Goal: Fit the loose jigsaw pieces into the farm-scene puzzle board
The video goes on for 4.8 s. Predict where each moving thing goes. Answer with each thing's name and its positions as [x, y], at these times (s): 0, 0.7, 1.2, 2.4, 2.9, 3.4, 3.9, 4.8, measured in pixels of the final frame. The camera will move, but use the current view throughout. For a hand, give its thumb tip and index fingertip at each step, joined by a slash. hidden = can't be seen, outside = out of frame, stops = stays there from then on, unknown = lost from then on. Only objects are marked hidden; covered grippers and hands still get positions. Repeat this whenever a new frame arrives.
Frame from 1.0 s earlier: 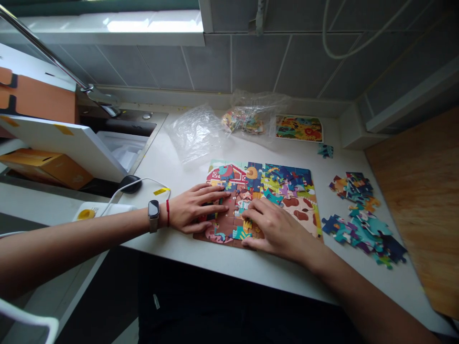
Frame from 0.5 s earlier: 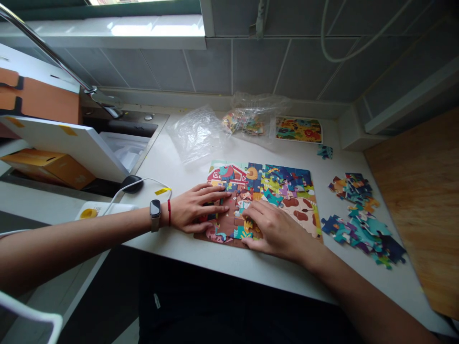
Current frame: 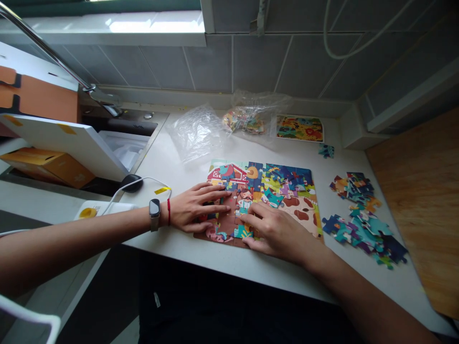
teal and yellow jigsaw piece: [245, 230] [272, 222] [278, 226] stops
left hand: [210, 225]/[230, 211] [210, 227]/[230, 219] [209, 222]/[232, 211] [210, 218]/[230, 210] [209, 216]/[228, 209] [209, 217]/[228, 208] [209, 218]/[226, 206] [209, 214]/[222, 201]
right hand: [245, 238]/[241, 224] [270, 230]/[263, 210] [346, 182]/[347, 180] [364, 218]/[359, 219] [345, 178]/[348, 163] [344, 186]/[338, 171] [349, 187]/[347, 177] [340, 191]/[332, 177]

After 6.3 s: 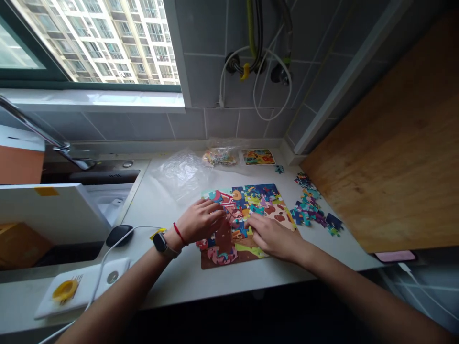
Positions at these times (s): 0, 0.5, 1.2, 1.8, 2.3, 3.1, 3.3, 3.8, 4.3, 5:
orange and blue jigsaw piece: [248, 227] [241, 226] [234, 228] [232, 223] [235, 225] [231, 229] [231, 229] [231, 229] [232, 229] [234, 237]
left hand: [222, 219]/[224, 218] [225, 231]/[227, 217] [225, 235]/[228, 221] [219, 219]/[224, 217] [217, 220]/[222, 213] [222, 240]/[225, 212] stops
right hand: [254, 233]/[246, 233] [241, 237]/[237, 221] [236, 233]/[229, 220] [244, 218]/[240, 211] [241, 234]/[234, 215] [239, 209]/[241, 201] [239, 210]/[241, 205] [228, 210]/[216, 207] [238, 237]/[229, 229] [241, 259]/[232, 252]

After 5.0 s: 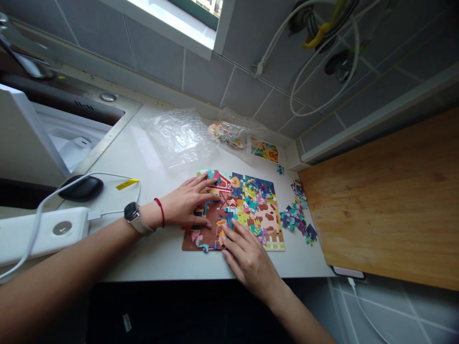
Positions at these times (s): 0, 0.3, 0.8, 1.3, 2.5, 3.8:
orange and blue jigsaw piece: [226, 226] [225, 224] [226, 223] [227, 217] [227, 214] [231, 212]
left hand: [209, 224]/[220, 199] [209, 225]/[220, 199] [210, 221]/[219, 198] [211, 202]/[213, 189] [208, 190]/[213, 181] [209, 184]/[204, 184]
right hand: [227, 250]/[219, 240] [228, 247]/[220, 236] [227, 244]/[219, 234] [228, 236]/[221, 226] [227, 237]/[219, 225] [223, 238]/[220, 224]

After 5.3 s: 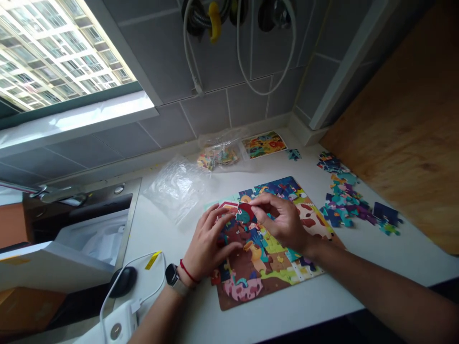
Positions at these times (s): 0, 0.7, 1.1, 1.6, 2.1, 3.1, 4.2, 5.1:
red jigsaw piece with teal patch: [244, 215] [239, 228] [240, 229] [236, 225] [232, 219] [228, 225] [212, 232] hidden
left hand: [240, 242]/[236, 216] [234, 236]/[236, 228] [232, 237]/[235, 230] [231, 234]/[232, 226] [226, 227]/[228, 222] [229, 230]/[232, 225] [197, 224]/[221, 221] [173, 223]/[205, 215]
right hand: [254, 208]/[250, 208] [247, 218]/[243, 219] [246, 219]/[241, 220] [247, 216]/[240, 210] [245, 217]/[245, 210] [245, 214]/[247, 211] [261, 229]/[264, 223] [222, 280]/[211, 282]

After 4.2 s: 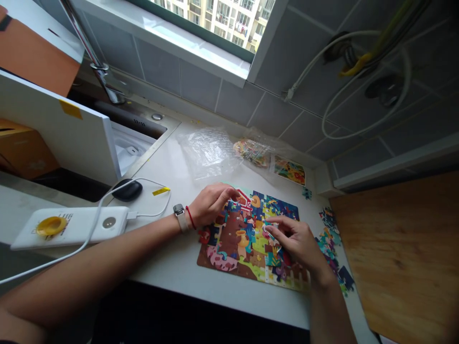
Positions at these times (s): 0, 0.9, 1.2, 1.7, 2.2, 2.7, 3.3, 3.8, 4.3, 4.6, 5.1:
red and navy jigsaw piece: [204, 236] [204, 236] [210, 231] [214, 231] stops
left hand: [234, 190]/[240, 201] [220, 176]/[234, 188] [222, 178]/[235, 190] [230, 188]/[235, 198] [232, 193]/[236, 201] [236, 196]/[237, 204] [234, 195]/[236, 203] [234, 196]/[237, 204] [235, 197]/[236, 204] [235, 197]/[235, 204] [228, 192]/[236, 200]
right hand: [266, 227]/[265, 225] [212, 244]/[203, 239] [214, 244]/[209, 236] [245, 257]/[241, 249] [311, 269]/[306, 254] [321, 261]/[326, 243] [318, 217]/[318, 210] [323, 217]/[325, 211] [317, 211]/[320, 206] [322, 213]/[323, 208] [318, 214]/[321, 210]

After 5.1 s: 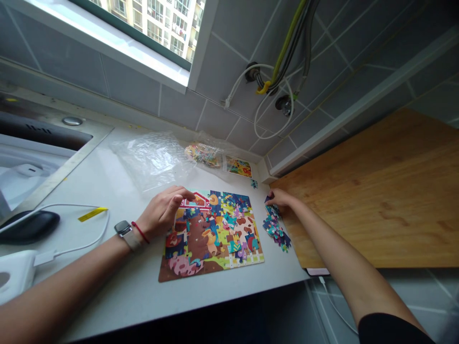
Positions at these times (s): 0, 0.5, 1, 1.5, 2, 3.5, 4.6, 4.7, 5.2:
red and navy jigsaw piece: [173, 241] [173, 241] [173, 241] [173, 241] [173, 241] [176, 231] [177, 226] [177, 226] [174, 223]
dark purple jigsaw piece: [270, 198] [214, 207] [178, 218] hidden hidden [195, 217] stops
left hand: [181, 196]/[192, 203] [164, 182]/[189, 192] [165, 185]/[190, 194] [170, 188]/[190, 196] [174, 189]/[190, 197] [179, 243]/[183, 224] [181, 242]/[182, 212] [181, 242]/[181, 212] [178, 237]/[180, 205]
right hand: [263, 198]/[265, 195] [219, 204]/[218, 203] [179, 219]/[169, 225] [176, 220]/[170, 219] [177, 218]/[170, 216] [199, 236]/[193, 228] [201, 231]/[194, 227] stops

